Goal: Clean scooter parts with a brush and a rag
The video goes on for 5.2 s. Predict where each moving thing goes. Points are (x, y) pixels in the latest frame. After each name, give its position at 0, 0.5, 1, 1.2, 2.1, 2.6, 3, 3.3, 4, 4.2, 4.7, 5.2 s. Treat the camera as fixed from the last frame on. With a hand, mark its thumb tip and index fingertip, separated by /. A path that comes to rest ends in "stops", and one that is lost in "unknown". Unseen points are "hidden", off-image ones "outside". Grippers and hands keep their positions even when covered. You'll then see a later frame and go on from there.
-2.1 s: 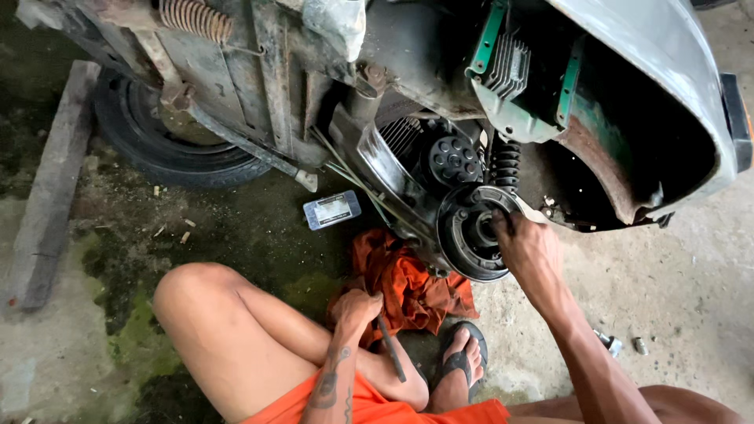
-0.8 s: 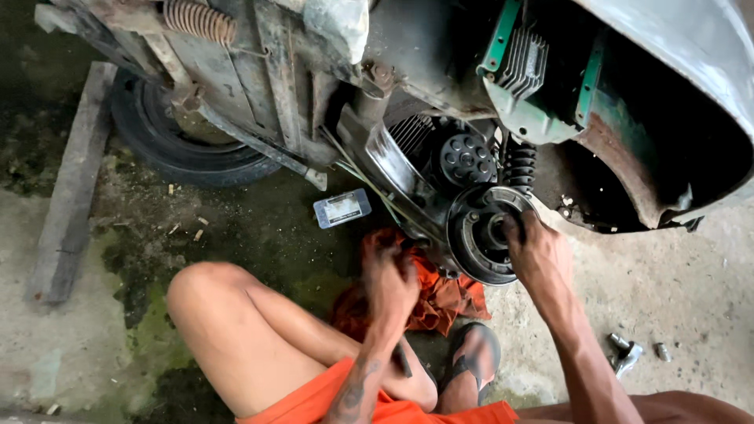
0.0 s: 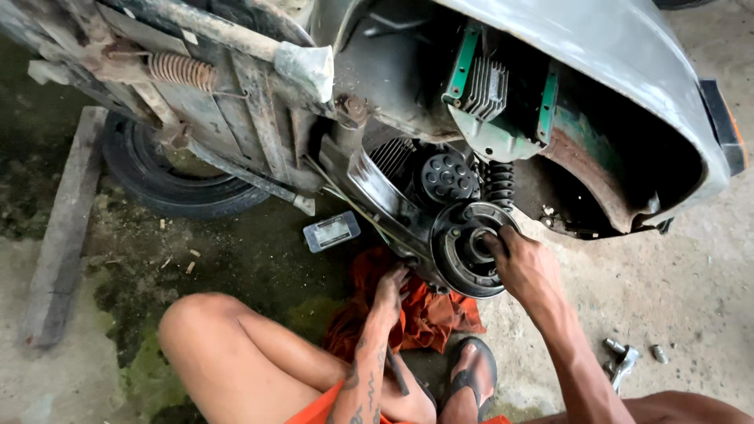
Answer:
left hand: (398, 271)/(398, 268) (390, 272)/(391, 273) (396, 271)/(398, 276) (422, 257)/(427, 249) (479, 250)/(500, 237) (478, 251)/(491, 241) (479, 253)/(499, 238) (466, 259)/(486, 234) (470, 255)/(494, 246) stops
right hand: (486, 243)/(496, 246) (486, 245)/(507, 238) (472, 247)/(501, 239) (476, 253)/(504, 245) (488, 266)/(507, 237) (495, 265)/(500, 242) (489, 265)/(499, 239) (497, 270)/(509, 251) (506, 275)/(511, 250) (496, 271)/(514, 247) (488, 270)/(499, 245) (484, 260)/(495, 243)

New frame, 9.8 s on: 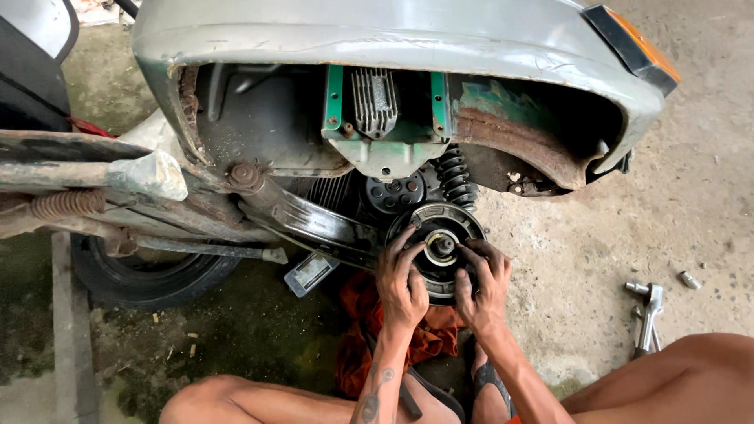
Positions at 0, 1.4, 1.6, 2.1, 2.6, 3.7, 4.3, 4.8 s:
left hand: (410, 266)/(428, 244) (416, 264)/(440, 263) (413, 268)/(436, 262) (413, 267)/(427, 263) (411, 267)/(427, 260) (417, 263)/(432, 252) (426, 259)/(437, 241) (425, 264)/(435, 247)
right hand: (458, 270)/(457, 245) (460, 274)/(445, 257) (460, 273)/(449, 257) (460, 275)/(459, 259) (453, 270)/(465, 232) (470, 277)/(463, 268) (474, 278)/(464, 267) (476, 278)/(466, 269)

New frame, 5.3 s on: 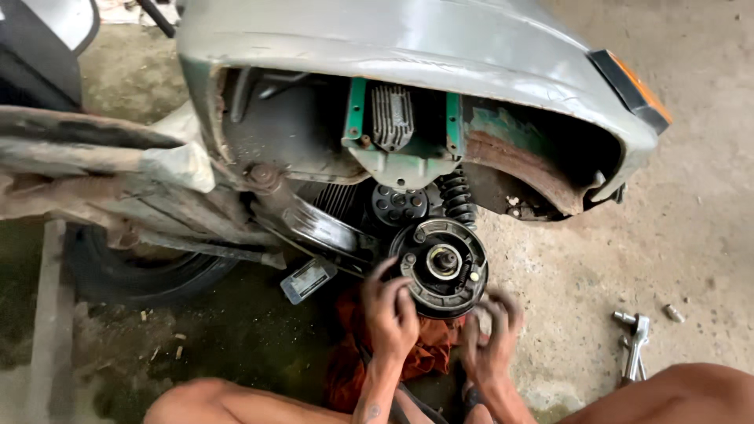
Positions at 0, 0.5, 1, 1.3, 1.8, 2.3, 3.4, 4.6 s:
orange rag: (418, 347) (401, 329) (339, 372) outside (290, 401) (272, 343) (297, 327) (330, 335)
dark flat wire brush: (398, 412) (375, 360) (398, 331) (351, 348) (301, 339) (301, 262) (353, 273) (356, 293)
left hand: (404, 290)/(414, 283) (354, 339)/(345, 343) (229, 356)/(263, 348) outside (224, 387)/(194, 368) (232, 300)/(226, 303) (261, 285)/(257, 290) (305, 252)/(295, 255)
right hand: (470, 310)/(471, 296) (377, 384)/(391, 357) (409, 381)/(419, 349) (320, 413)/(355, 331) (324, 401)/(308, 371) (291, 276)/(305, 248) (351, 306)/(363, 271) (356, 326)/(370, 302)

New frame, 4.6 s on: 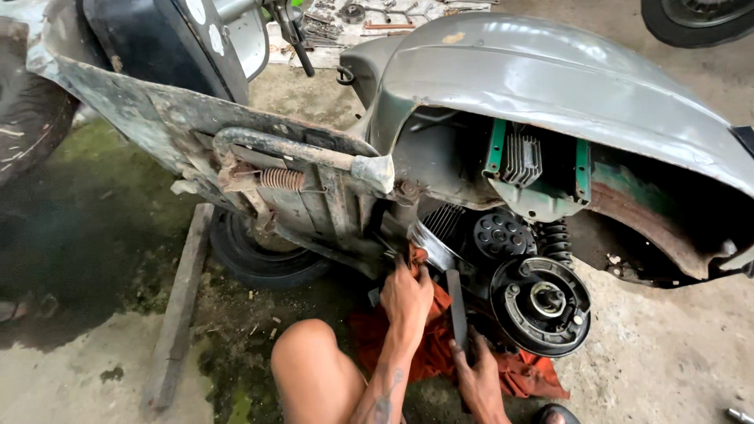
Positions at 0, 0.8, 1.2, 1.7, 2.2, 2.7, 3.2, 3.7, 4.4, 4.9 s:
orange rag: (431, 344) (430, 335) (444, 343) (440, 342) (441, 334) (442, 343) (448, 347) (449, 352) (429, 338) (433, 336)
dark flat wire brush: (457, 312) (459, 300) (465, 310) (460, 302) (460, 297) (460, 295) (477, 304) (479, 312) (454, 286) (439, 259)
left hand: (423, 263)/(410, 265) (414, 250)/(415, 240) (416, 263)/(409, 240) (433, 272)/(413, 239) (415, 255)/(414, 237) (418, 260)/(412, 241) (430, 279)/(440, 261) (445, 296)/(456, 280) (419, 269)/(423, 247) (405, 261)/(410, 242)
right hand: (454, 344)/(466, 325) (456, 330)/(464, 318) (462, 340)/(467, 332) (458, 334)/(463, 321) (457, 329)/(462, 323) (458, 326)/(460, 319) (476, 334)/(479, 321) (474, 338)/(475, 336) (449, 315)/(467, 287) (445, 282)/(437, 284)

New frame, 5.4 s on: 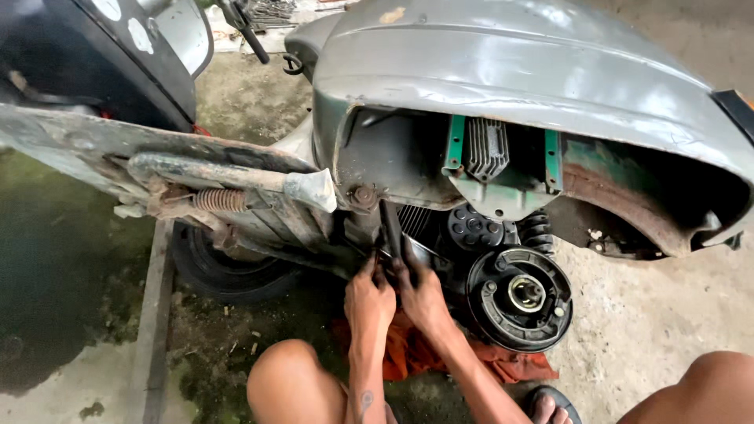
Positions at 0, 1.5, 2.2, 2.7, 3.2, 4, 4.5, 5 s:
orange rag: (410, 351) (409, 355) (405, 355) (382, 350) (380, 352) (378, 352) (393, 358) (413, 369)
dark flat wire brush: (394, 238) (405, 253) (426, 276) (401, 283) (395, 279) (392, 274) (392, 279) (416, 287)
left hand: (378, 269)/(382, 254) (372, 277)/(377, 267) (371, 279)/(375, 263) (340, 279)/(343, 264) (350, 276)/(350, 263) (347, 275)/(350, 262) (362, 270)/(365, 260) (386, 278)/(377, 250)
right hand: (394, 266)/(398, 249) (410, 284)/(417, 249) (423, 305)/(436, 270) (392, 320)/(414, 284) (388, 316)/(415, 282) (386, 312)/(407, 278) (387, 326)/(406, 281) (418, 325)/(433, 287)

